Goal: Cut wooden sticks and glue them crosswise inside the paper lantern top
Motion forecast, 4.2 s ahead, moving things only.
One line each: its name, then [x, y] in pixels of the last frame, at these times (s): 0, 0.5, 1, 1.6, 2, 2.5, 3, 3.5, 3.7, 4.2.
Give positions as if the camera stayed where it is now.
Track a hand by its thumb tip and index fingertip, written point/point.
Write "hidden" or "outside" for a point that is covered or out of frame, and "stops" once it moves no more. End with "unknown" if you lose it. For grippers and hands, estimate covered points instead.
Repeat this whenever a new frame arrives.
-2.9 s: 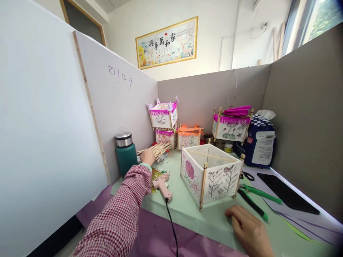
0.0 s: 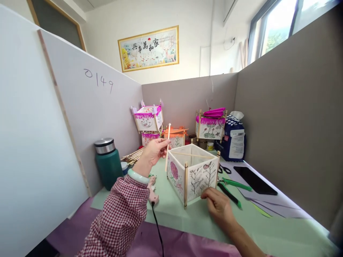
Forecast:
thin wooden stick: [168, 146] [188, 147] [188, 153] [188, 154] [181, 141] [189, 172] [194, 195] [196, 189] [197, 190] [190, 191]
green-handled pruning shears: [227, 186] [227, 186] [227, 186] [227, 186] [227, 186] [227, 186] [222, 184] [240, 199] [233, 200] [229, 204]
white paper lantern with flower drawings: [192, 172] [192, 172] [192, 172] [192, 172] [193, 172] [190, 159] stops
left hand: [171, 141]/[170, 144] [192, 142]/[193, 143] [193, 149]/[193, 151] [194, 151]/[193, 154] [185, 138]/[185, 136] [192, 166]/[194, 162] [197, 184]/[199, 181] [199, 189]/[201, 185] [199, 191]/[201, 186] [192, 190]/[197, 185]
right hand: [210, 197]/[203, 201] [210, 198]/[202, 201] [210, 198]/[202, 201] [209, 199]/[202, 201] [203, 201]/[196, 202] [202, 185]/[198, 185] [220, 187]/[226, 183] [240, 187]/[231, 186] [228, 196]/[222, 189] [229, 209]/[218, 194]

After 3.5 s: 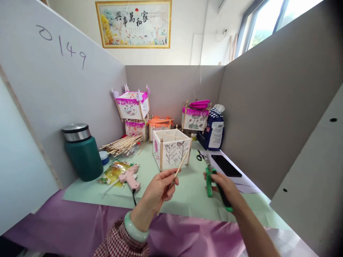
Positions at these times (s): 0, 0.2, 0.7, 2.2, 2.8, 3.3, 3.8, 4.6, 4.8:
thin wooden stick: [176, 175] [176, 176] [170, 177] [167, 175] stops
green-handled pruning shears: [213, 181] [207, 183] [203, 186] [203, 184] [202, 184] [202, 184] [202, 183] stops
left hand: [178, 175]/[181, 171] [178, 177]/[180, 172] [171, 176]/[177, 171] [169, 175]/[178, 171] [169, 175]/[179, 171] [170, 174]/[180, 170] [169, 174]/[179, 171] [172, 172]/[178, 169] [173, 172]/[178, 169]
right hand: [214, 172]/[207, 171] [203, 180]/[199, 174] [203, 191]/[195, 178] [204, 190]/[195, 179] [203, 190]/[194, 178] [202, 189]/[193, 178] [202, 189]/[193, 175] [201, 193]/[192, 180] [199, 192]/[193, 181]

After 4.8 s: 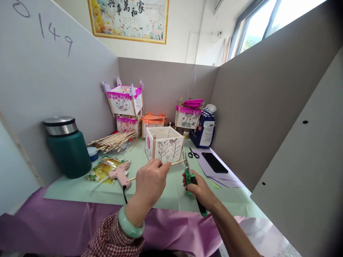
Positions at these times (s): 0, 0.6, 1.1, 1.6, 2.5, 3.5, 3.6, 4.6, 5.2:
left hand: [165, 168]/[170, 166] [167, 168]/[170, 167] [168, 165]/[170, 166] [169, 166]/[172, 164] [170, 164]/[172, 165] [173, 164]/[173, 170] [173, 164]/[173, 169] [169, 162]/[172, 160] [171, 161]/[173, 160]

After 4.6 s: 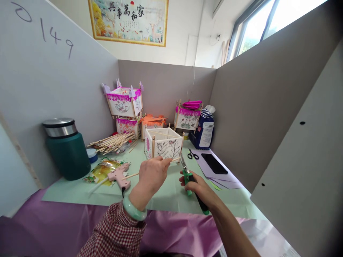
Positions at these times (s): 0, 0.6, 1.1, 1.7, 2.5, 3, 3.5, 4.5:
thin wooden stick: [152, 168] [153, 168] [153, 168] [153, 168] [154, 168] [167, 176] [186, 187] [161, 183]
green-handled pruning shears: [188, 176] [187, 176] [187, 176] [187, 176] [192, 174] [192, 188] [259, 197] [195, 186]
left hand: [168, 163]/[171, 161] [169, 162]/[172, 161] [169, 162]/[172, 161] [171, 162]/[173, 161] [173, 159]/[175, 160] [188, 165]/[187, 165] [205, 191]/[207, 183] [180, 169]/[183, 176]
right hand: [187, 186]/[181, 174] [187, 186]/[180, 175] [187, 185]/[180, 174] [186, 184]/[180, 175] [194, 186]/[185, 174] [194, 203]/[180, 188] [242, 232]/[227, 197] [198, 198]/[191, 178]

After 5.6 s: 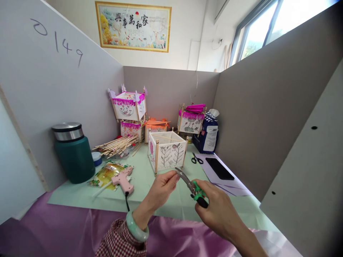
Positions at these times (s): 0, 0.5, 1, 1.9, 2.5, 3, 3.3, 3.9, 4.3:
thin wooden stick: [162, 187] [175, 205] [194, 217] [161, 192] [164, 195] [148, 135] [149, 139] [155, 132] [160, 140]
green-handled pruning shears: [196, 191] [212, 223] [241, 245] [195, 184] stops
white paper lantern with flower drawings: [167, 151] [167, 151] [167, 151] [167, 151] [167, 151] [167, 151] [167, 149] [159, 160] [161, 160]
left hand: [179, 174]/[175, 186] [203, 202]/[205, 214] [221, 212]/[224, 226] [156, 159]/[158, 157] [166, 166]/[169, 165] [153, 135]/[156, 136] [153, 135]/[154, 142] [158, 130]/[160, 130] [164, 137]/[164, 136]
right hand: [203, 203]/[192, 189] [212, 239]/[207, 222] [237, 256]/[234, 240] [164, 210]/[161, 228] [162, 214]/[165, 228] [162, 170]/[165, 175] [154, 164]/[157, 166] [155, 182]/[161, 185] [195, 188]/[199, 192]

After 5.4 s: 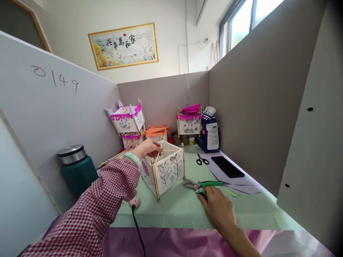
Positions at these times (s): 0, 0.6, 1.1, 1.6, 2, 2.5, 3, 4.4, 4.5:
left hand: [164, 151]/[163, 150] [163, 152]/[162, 151] [161, 151]/[162, 151] [162, 151]/[162, 151] [161, 150]/[162, 151] [161, 150]/[162, 151] [161, 150]/[161, 152] [147, 162]/[148, 151] [148, 164]/[150, 152]
right hand: [201, 194]/[206, 196] [201, 194]/[206, 196] [201, 194]/[206, 196] [201, 194]/[206, 196] [201, 194]/[206, 196] [202, 194]/[207, 196] [201, 193]/[206, 196] [200, 192]/[202, 186] [201, 192]/[202, 188]

